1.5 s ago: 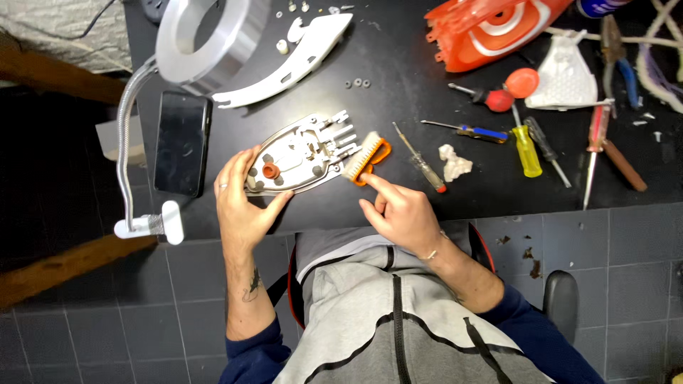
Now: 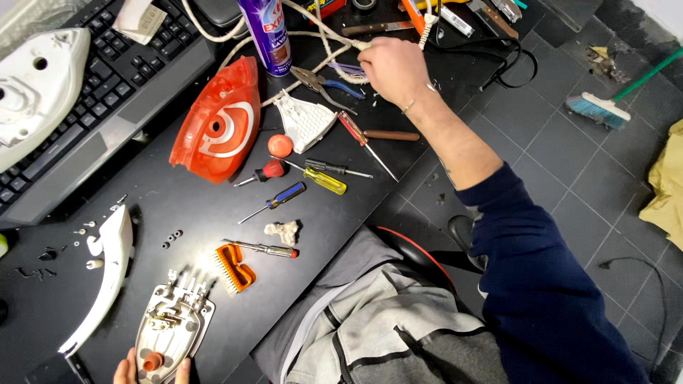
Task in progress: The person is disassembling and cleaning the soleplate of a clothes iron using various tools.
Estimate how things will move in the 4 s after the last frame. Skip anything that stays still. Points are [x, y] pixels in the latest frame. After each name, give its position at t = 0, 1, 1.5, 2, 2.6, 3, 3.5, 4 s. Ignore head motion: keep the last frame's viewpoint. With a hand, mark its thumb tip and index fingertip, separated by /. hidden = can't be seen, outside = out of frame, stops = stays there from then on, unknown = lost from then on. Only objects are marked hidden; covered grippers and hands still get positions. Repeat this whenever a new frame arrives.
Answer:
metal iron soleplate: hidden [170, 334] [173, 329] [153, 353] [168, 337] [128, 363] [173, 374] [195, 351]
thin purple cleaning pick: hidden hidden hidden [269, 326] [269, 317] [271, 309] [237, 332] outside
right hand: [366, 59]/[362, 65] [366, 91]/[365, 98] [326, 225]/[339, 226] [265, 327]/[275, 331] [263, 317]/[272, 322] [270, 314]/[279, 313] [230, 340]/[234, 337] outside

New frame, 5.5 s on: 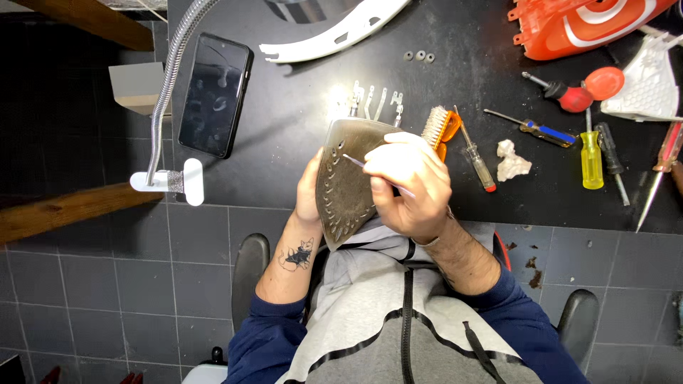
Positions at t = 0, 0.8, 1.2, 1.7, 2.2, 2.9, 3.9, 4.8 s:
thin purple cleaning pick: [378, 175] [386, 185] [370, 176] [383, 184] [365, 186] [371, 183] [365, 189] [361, 190]
right hand: [372, 178]/[365, 168] [366, 183]/[364, 173] [362, 181]/[354, 170] [368, 184]/[364, 174] [349, 177]/[349, 171] [355, 180]/[355, 174] [345, 181]/[348, 177] [340, 181]/[344, 177]

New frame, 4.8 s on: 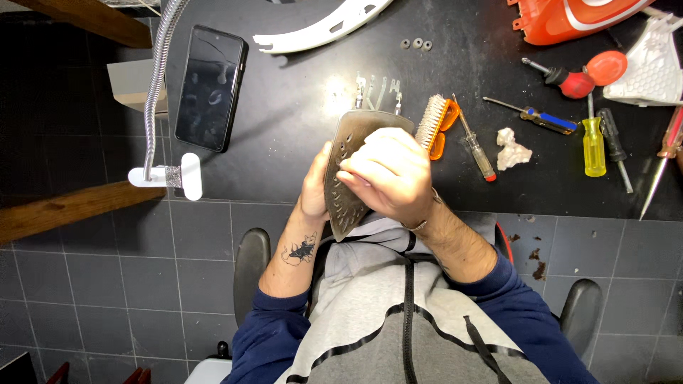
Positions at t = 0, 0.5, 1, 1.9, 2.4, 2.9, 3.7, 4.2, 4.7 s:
thin purple cleaning pick: [361, 179] [369, 175] [362, 185] [364, 185] [367, 193] [359, 192] [369, 193] [359, 187] [386, 174]
right hand: [339, 170]/[342, 166] [350, 172]/[349, 166] [353, 184]/[347, 175] [350, 181]/[348, 176] [349, 186]/[350, 183] [340, 187]/[343, 182] [350, 186]/[353, 183] [346, 181]/[348, 179] [380, 174]/[369, 174]

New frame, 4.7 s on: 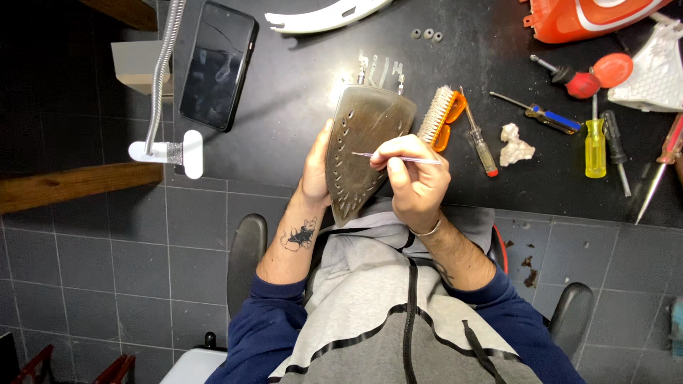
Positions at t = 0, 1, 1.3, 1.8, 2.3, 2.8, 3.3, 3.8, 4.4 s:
thin purple cleaning pick: [395, 158] [437, 146] [438, 140] [438, 132] [377, 184] [358, 184] [372, 186] [366, 178] [373, 177]
right hand: [389, 157]/[378, 157] [419, 131]/[422, 128] [424, 124]/[429, 129] [435, 113]/[436, 137] [370, 178]/[368, 179] [351, 183]/[346, 179] [357, 185]/[358, 180] [355, 178]/[356, 174] [357, 171]/[359, 168]

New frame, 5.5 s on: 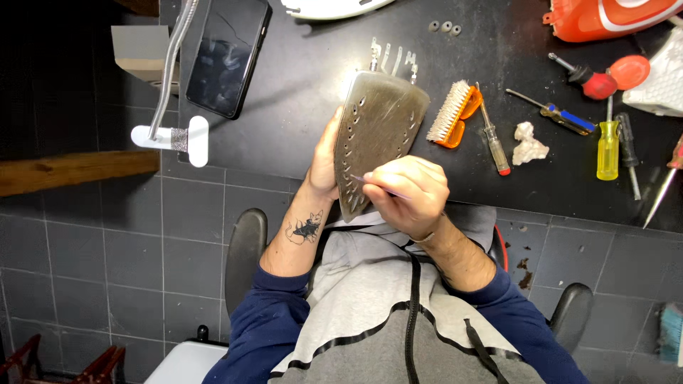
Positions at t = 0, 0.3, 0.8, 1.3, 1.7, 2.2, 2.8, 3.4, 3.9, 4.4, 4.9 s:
metal iron soleplate: [378, 135] [378, 135] [377, 136] [308, 162] [274, 164] [273, 154] hidden hidden hidden [267, 155] [279, 151]
thin purple cleaning pick: [380, 188] [376, 191] [365, 203] [309, 241] [281, 249] [275, 234] [261, 247] [255, 256] [266, 251] [264, 249] [310, 218]
left hand: [340, 109]/[377, 104] [341, 109]/[376, 102] [341, 116]/[378, 108] [262, 154]/[296, 133] [228, 158]/[260, 140] [226, 151]/[258, 130] unknown
right hand: [362, 181]/[364, 179] [359, 185]/[362, 185] [343, 195]/[347, 194] [288, 240]/[288, 239] [258, 242]/[257, 249] [255, 229]/[256, 231] [235, 241]/[236, 243] [228, 250]/[230, 252] [241, 243]/[242, 247] [238, 240]/[239, 242] [298, 218]/[305, 216]

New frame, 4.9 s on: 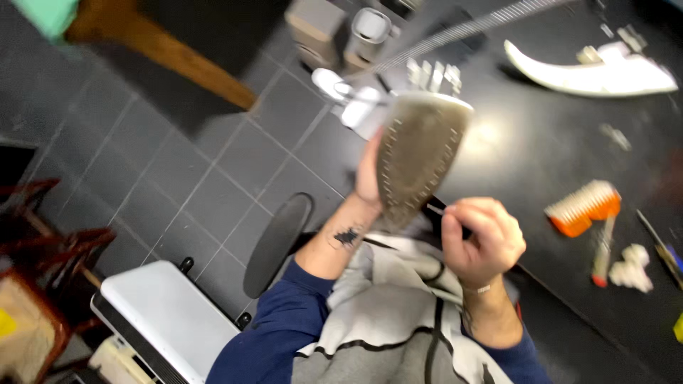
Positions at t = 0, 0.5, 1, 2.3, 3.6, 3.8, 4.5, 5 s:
metal iron soleplate: [418, 151] [465, 149] [490, 160] stops
thin purple cleaning pick: [448, 215] [498, 216] [505, 213] [503, 215] [505, 227] [504, 222] [504, 226] [500, 227]
left hand: [395, 132]/[430, 134] [445, 123]/[481, 130] [459, 126]/[499, 131] [474, 128]/[513, 135] [472, 129]/[507, 133] [469, 126]/[504, 132] [465, 123]/[499, 130] [473, 128]/[507, 132]
right hand: [439, 209]/[442, 212] [500, 216]/[494, 211] [502, 208]/[496, 202] [493, 194]/[494, 198] [493, 202]/[493, 206] [493, 202]/[496, 206] [499, 218]/[492, 212] [495, 213]/[491, 212]

